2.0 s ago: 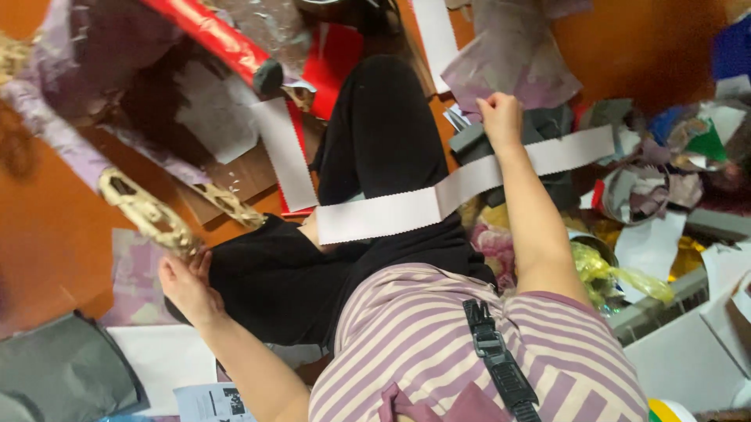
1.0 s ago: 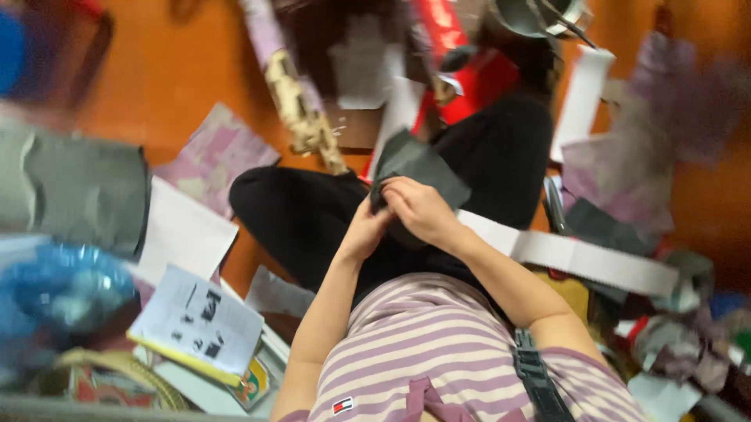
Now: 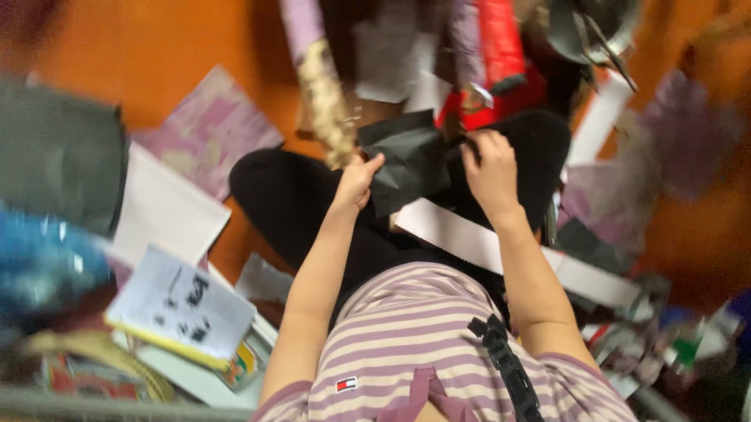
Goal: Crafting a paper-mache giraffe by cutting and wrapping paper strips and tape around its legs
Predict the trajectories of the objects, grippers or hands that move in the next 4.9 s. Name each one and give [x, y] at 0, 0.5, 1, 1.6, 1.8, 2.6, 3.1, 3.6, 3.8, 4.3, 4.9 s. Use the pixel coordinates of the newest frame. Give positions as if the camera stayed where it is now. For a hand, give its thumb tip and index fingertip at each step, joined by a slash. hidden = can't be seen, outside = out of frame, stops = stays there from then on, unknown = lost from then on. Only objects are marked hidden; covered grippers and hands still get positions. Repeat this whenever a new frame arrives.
paper-mache giraffe on a woven bamboo frame: [387, 18] [387, 18] [387, 18] [391, 1] outside outside outside stops
small black paper square: [406, 158] [417, 116] [420, 108] stops
red-handled scissors: [563, 226] [563, 233] [600, 198] [531, 189] [528, 187] [406, 176] [387, 174] [381, 176] [434, 189] [632, 211] [576, 136]
left hand: [389, 153]/[382, 146] [399, 109]/[384, 110] [381, 149]/[379, 136] [344, 159]/[351, 157] [347, 160]/[351, 161] [348, 161]/[353, 159] [349, 161]/[356, 157] [335, 160]/[340, 159] [238, 188]/[243, 191] [247, 231]/[237, 218] [315, 173]/[306, 159]
right hand: [466, 147]/[468, 136] [565, 244]/[568, 242] [583, 218]/[593, 214] [544, 214]/[546, 191] [545, 207]/[541, 174] [403, 201]/[406, 179] [386, 192]/[380, 171] [386, 198]/[388, 189] [443, 199]/[440, 184] [616, 217]/[629, 211] [569, 144]/[573, 139]

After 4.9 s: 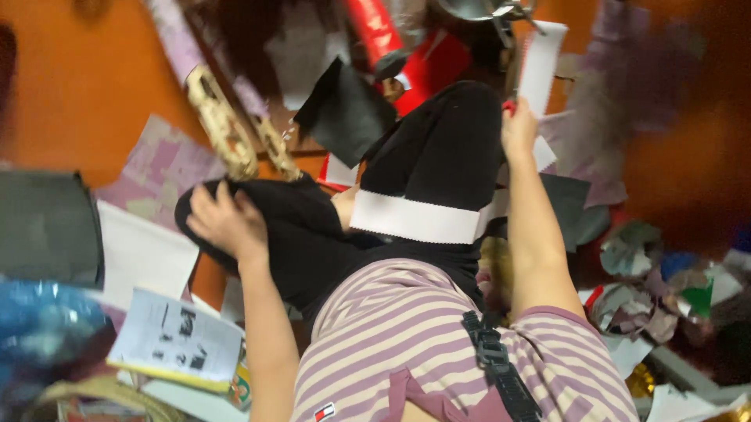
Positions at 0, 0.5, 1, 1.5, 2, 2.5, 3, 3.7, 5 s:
paper-mache giraffe on a woven bamboo frame: [252, 18] [252, 18] [252, 18] [252, 18] [252, 18] [252, 18] outside outside outside
small black paper square: [345, 113] [333, 108] [300, 108] [285, 151] [256, 152] [222, 155] [215, 154] [237, 142] [209, 132]
left hand: [238, 196]/[222, 185] [239, 187]/[226, 181] [318, 213]/[326, 208] [240, 175]/[255, 164] [217, 173]/[238, 159] [237, 173]/[219, 153] [208, 139]/[204, 136] [218, 118]/[180, 100] [223, 116]/[188, 102]
right hand: [508, 110]/[511, 103] [324, 116]/[314, 88] [308, 108]/[297, 88] [315, 157]/[316, 147] [282, 191]/[241, 193] [219, 154]/[223, 153] [217, 147]/[212, 135] [240, 136]/[234, 120] [233, 132]/[235, 101]

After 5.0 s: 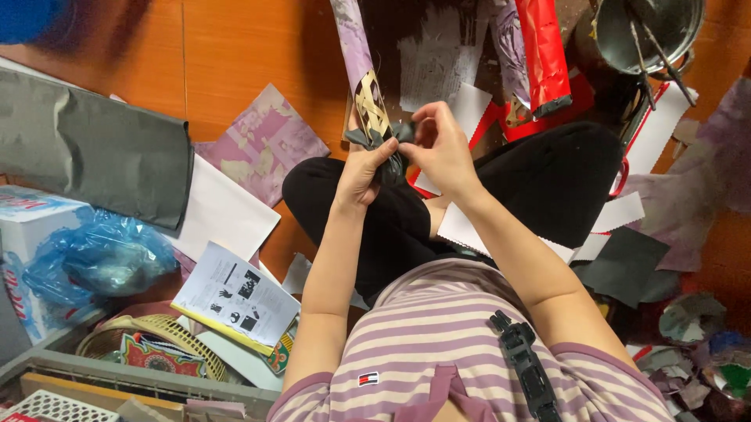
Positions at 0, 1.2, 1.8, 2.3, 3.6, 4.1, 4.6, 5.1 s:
paper-mache giraffe on a woven bamboo frame: [428, 9] [448, 8] outside [432, 5] [432, 5] [448, 17] [438, 10] outside
small black paper square: [387, 147] [418, 141] [443, 136] [398, 168] [398, 168] [418, 181] [403, 186] hidden
long red paper strip with white back and zigzag edges: [481, 237] [527, 215] [614, 86] [633, 81] [505, 143] [516, 136] [509, 99] [481, 113]
left hand: [398, 132]/[350, 104] [395, 125]/[350, 80] [402, 117]/[365, 88] [341, 169]/[349, 172] [366, 155]/[368, 165] [384, 154]/[376, 140] [405, 147]/[385, 130] [371, 143]/[387, 130]
right hand: [400, 148]/[413, 121] [512, 189]/[512, 180] [609, 27]/[610, 22] [637, 84]/[628, 57] [405, 157]/[413, 145] [405, 158]/[412, 148] [495, 117]/[493, 114] [378, 154]/[404, 109]

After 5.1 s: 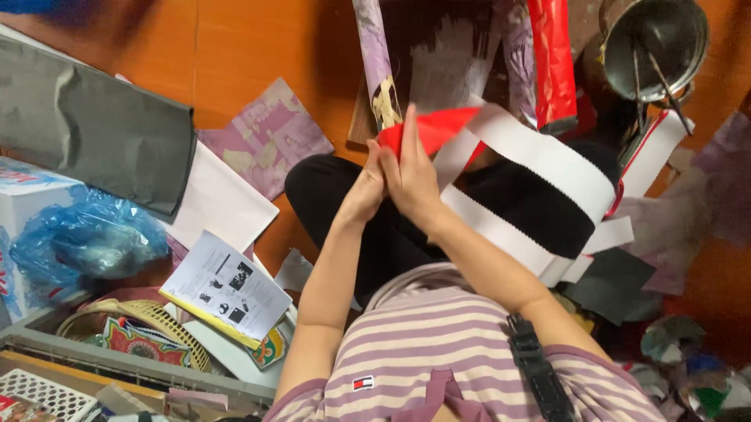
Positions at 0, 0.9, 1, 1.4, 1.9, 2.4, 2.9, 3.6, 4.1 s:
paper-mache giraffe on a woven bamboo frame: [452, 9] [447, 6] [447, 5] outside outside outside outside outside outside
small black paper square: hidden hidden hidden hidden [402, 182] [401, 182] [394, 176] [383, 179] [394, 182]
long red paper strip with white back and zigzag edges: [487, 121] [341, 148] [310, 131] [484, 45] [427, 107] [418, 105] [348, 118] [394, 114] [407, 102]
left hand: [377, 141]/[393, 132] [327, 146]/[272, 137] [289, 120]/[231, 117] [456, 122]/[457, 68] [409, 132]/[389, 124] [415, 136]/[386, 110] [348, 110]/[285, 91] [392, 110]/[356, 86] [398, 111]/[370, 96]
right hand: [384, 152]/[412, 112] [368, 146]/[391, 121] [369, 154]/[396, 112] [410, 130]/[420, 135] [421, 131]/[421, 153] [371, 123]/[380, 124] [366, 112]/[375, 114] [404, 100]/[406, 118] [400, 109]/[393, 103]

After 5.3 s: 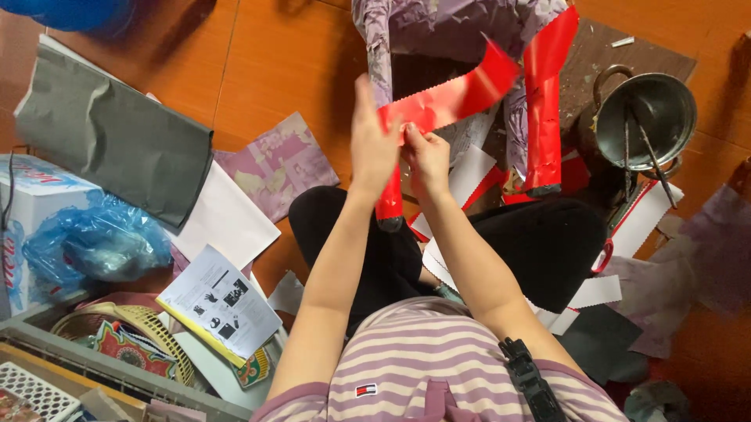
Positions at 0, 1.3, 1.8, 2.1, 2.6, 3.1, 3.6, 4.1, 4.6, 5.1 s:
small black paper square: [390, 223] [385, 232] [377, 231] [382, 231] [382, 228] [374, 225] [366, 230] [376, 225] stops
long red paper strip with white back and zigzag edges: [417, 117] [405, 116] [393, 115] [384, 154] [383, 149] [374, 146] [369, 156] [375, 150] stops
thin dark glue stick: [625, 158] [625, 158] [625, 158] [625, 158] [625, 158] [625, 158] [626, 143] [607, 141] [382, 122] [383, 118]
left hand: [407, 123]/[375, 81] [420, 91]/[417, 37] [403, 112]/[380, 94] [401, 123]/[384, 98] [378, 81]/[358, 77] [362, 80]/[367, 93] [362, 87]/[358, 73] [358, 81]/[361, 67] [336, 78]/[350, 66] [313, 77]/[350, 64]
right hand: [404, 129]/[415, 147] [406, 104]/[403, 112] [406, 108]/[412, 115] [392, 100]/[390, 98] [380, 78]/[378, 81] [479, 136]/[488, 105] [634, 175]/[632, 170] [616, 202]/[607, 173] [419, 151]/[404, 137] [423, 152]/[408, 134]

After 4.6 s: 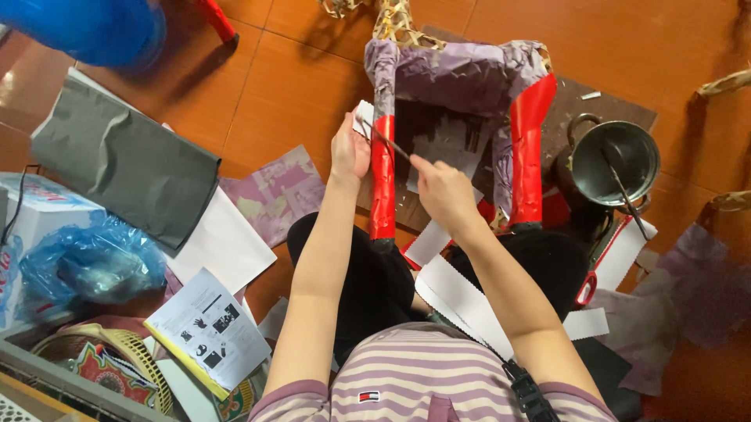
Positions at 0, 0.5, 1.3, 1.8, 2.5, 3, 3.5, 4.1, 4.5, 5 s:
paper-mache giraffe on a woven bamboo frame: [452, 80] [451, 79] [449, 73] [455, 72] [449, 73] [448, 74] [447, 77] [437, 93] [436, 86] [441, 84]
long red paper strip with white back and zigzag edges: [383, 173] [382, 170] [382, 170] [383, 169] [380, 168] [378, 169] [378, 186] [373, 186] [372, 165] [371, 178]
thin dark glue stick: [393, 147] [394, 142] [396, 73] [350, 62] [353, 59] [409, 34] [424, 59] [402, 140] [615, 173] [600, 205]
left hand: [351, 109]/[364, 100] [332, 107]/[365, 98] [337, 104]/[365, 95] [342, 102]/[369, 93] [343, 103]/[367, 92] [354, 99]/[370, 93] [389, 137]/[377, 101] [394, 133]/[398, 98] [358, 112]/[363, 110] [391, 125]/[383, 121]
right hand: [426, 173]/[412, 161] [430, 174]/[416, 157] [418, 98]/[416, 88] [387, 81]/[382, 76] [386, 87]/[378, 74] [393, 79]/[392, 76] [400, 104]/[397, 95] [425, 122]/[422, 110] [616, 207]/[619, 202] [408, 222]/[401, 201]

